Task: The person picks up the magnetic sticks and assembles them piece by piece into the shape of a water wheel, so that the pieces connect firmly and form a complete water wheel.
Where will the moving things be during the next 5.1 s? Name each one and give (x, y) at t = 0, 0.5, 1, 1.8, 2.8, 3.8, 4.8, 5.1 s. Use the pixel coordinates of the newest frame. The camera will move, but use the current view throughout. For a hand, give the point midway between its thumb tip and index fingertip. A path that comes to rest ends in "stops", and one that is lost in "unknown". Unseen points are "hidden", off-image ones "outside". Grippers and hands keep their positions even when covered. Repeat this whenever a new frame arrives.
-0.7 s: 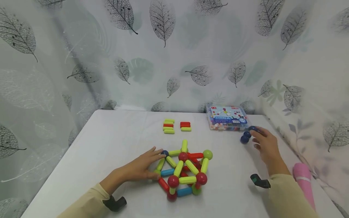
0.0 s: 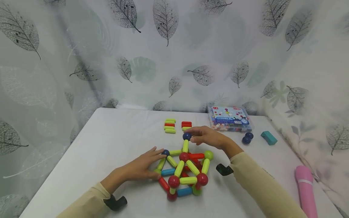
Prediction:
dark blue magnetic ball: (187, 136) (189, 138) (189, 138) (189, 138) (189, 138) (189, 138) (211, 163) (212, 166)
yellow-green magnetic stick: (186, 128) (186, 128) (187, 129) (198, 143) (201, 148) (206, 174) (207, 176) (207, 180)
left hand: (166, 167) (166, 167) (166, 168) (166, 171) (165, 173) (163, 149) (162, 154) (163, 152)
right hand: (189, 136) (192, 133) (192, 129) (203, 145) (204, 139) (211, 151) (207, 153) (206, 154)

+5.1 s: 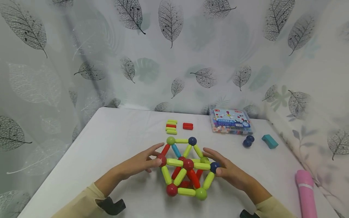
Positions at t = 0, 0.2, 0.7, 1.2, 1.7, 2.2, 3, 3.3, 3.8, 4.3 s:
dark blue magnetic ball: (215, 167) (216, 173) (213, 181) (211, 183) stops
yellow-green magnetic stick: (208, 181) (207, 185) (203, 187) (202, 189) stops
left hand: (165, 153) (165, 154) (164, 159) (163, 161) (163, 164) (163, 163) (161, 168) (161, 170) stops
right hand: (208, 156) (209, 160) (210, 169) (209, 167) (208, 168) (209, 167) (210, 146) (196, 130) (190, 129) (194, 129)

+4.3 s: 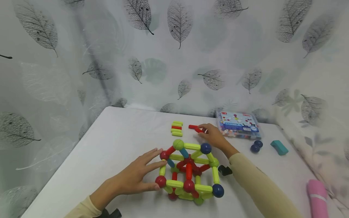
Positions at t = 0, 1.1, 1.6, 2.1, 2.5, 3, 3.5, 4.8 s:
dark blue magnetic ball: (255, 148) (255, 148) (255, 148) (238, 157) (211, 170) (207, 173) (209, 181) (209, 181)
red magnetic stick: (200, 130) (198, 181) stops
red magnetic stick: (193, 127) (193, 127) (193, 127) (193, 127) (193, 127) (193, 127) (193, 127) (224, 168)
right hand: (200, 131) (197, 179) (261, 144) unknown

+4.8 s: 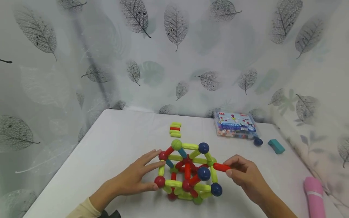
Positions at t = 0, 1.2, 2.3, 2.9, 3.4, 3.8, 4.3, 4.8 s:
red magnetic stick: (221, 167) (213, 186) stops
yellow-green magnetic stick: (175, 135) (175, 135) (174, 137) (163, 157) (181, 178) stops
left hand: (164, 175) (163, 152) (172, 139) (167, 160) (185, 182) (176, 173) (165, 173) (165, 175)
right hand: (225, 167) (219, 177) unknown

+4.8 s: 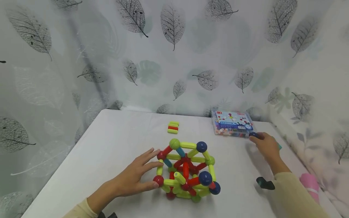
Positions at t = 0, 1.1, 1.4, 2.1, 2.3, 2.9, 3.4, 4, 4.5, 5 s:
magnetic stick and ball structure: (186, 170) (186, 170) (186, 170) (186, 170) (186, 170) (186, 170) (186, 170) (186, 170) (186, 169) (173, 160)
dark blue magnetic ball: (215, 188) (215, 188) (215, 188) (215, 188) (215, 188) (215, 188) (215, 188) (215, 188) (215, 187) (199, 175)
dark blue magnetic ball: (205, 178) (205, 178) (205, 178) (205, 178) (205, 178) (205, 178) (205, 178) (205, 178) (205, 177) (189, 164)
dark blue magnetic ball: hidden (174, 173) (174, 173) (174, 173) (174, 173) (174, 173) (174, 173) (174, 173) (173, 173) (159, 161)
yellow-green magnetic stick: (204, 193) (204, 193) (204, 193) (204, 193) (204, 193) (204, 193) (204, 193) (204, 193) (204, 192) (190, 181)
red magnetic stick: (194, 182) (194, 182) (194, 182) (194, 182) (194, 182) (194, 182) (194, 182) (194, 182) (194, 181) (179, 169)
red magnetic stick: (212, 185) (212, 185) (212, 185) (212, 185) (212, 185) (212, 185) (212, 185) (212, 185) (212, 184) (196, 172)
yellow-green magnetic stick: (180, 178) (180, 178) (180, 178) (180, 178) (180, 178) (180, 178) (180, 178) (180, 178) (182, 179) (167, 167)
yellow-green magnetic stick: (172, 131) (172, 131) (172, 131) (172, 132) (172, 135) (158, 161) (165, 177) (164, 177) (163, 178) (150, 166)
left hand: (163, 175) (163, 175) (160, 150) (171, 133) (170, 135) (159, 162) (167, 178) (164, 168) (163, 170) (151, 160)

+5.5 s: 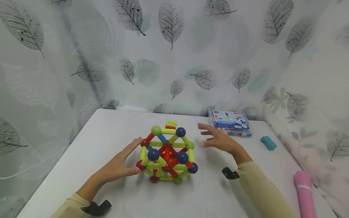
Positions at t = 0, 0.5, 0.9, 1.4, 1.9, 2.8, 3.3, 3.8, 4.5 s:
red magnetic stick: (170, 128) (171, 127) (170, 128) (191, 128) (190, 143) (181, 143) stops
right hand: (197, 136) (175, 128) (175, 130) (191, 129) (192, 143) (183, 144) (183, 151) (184, 149) (175, 126)

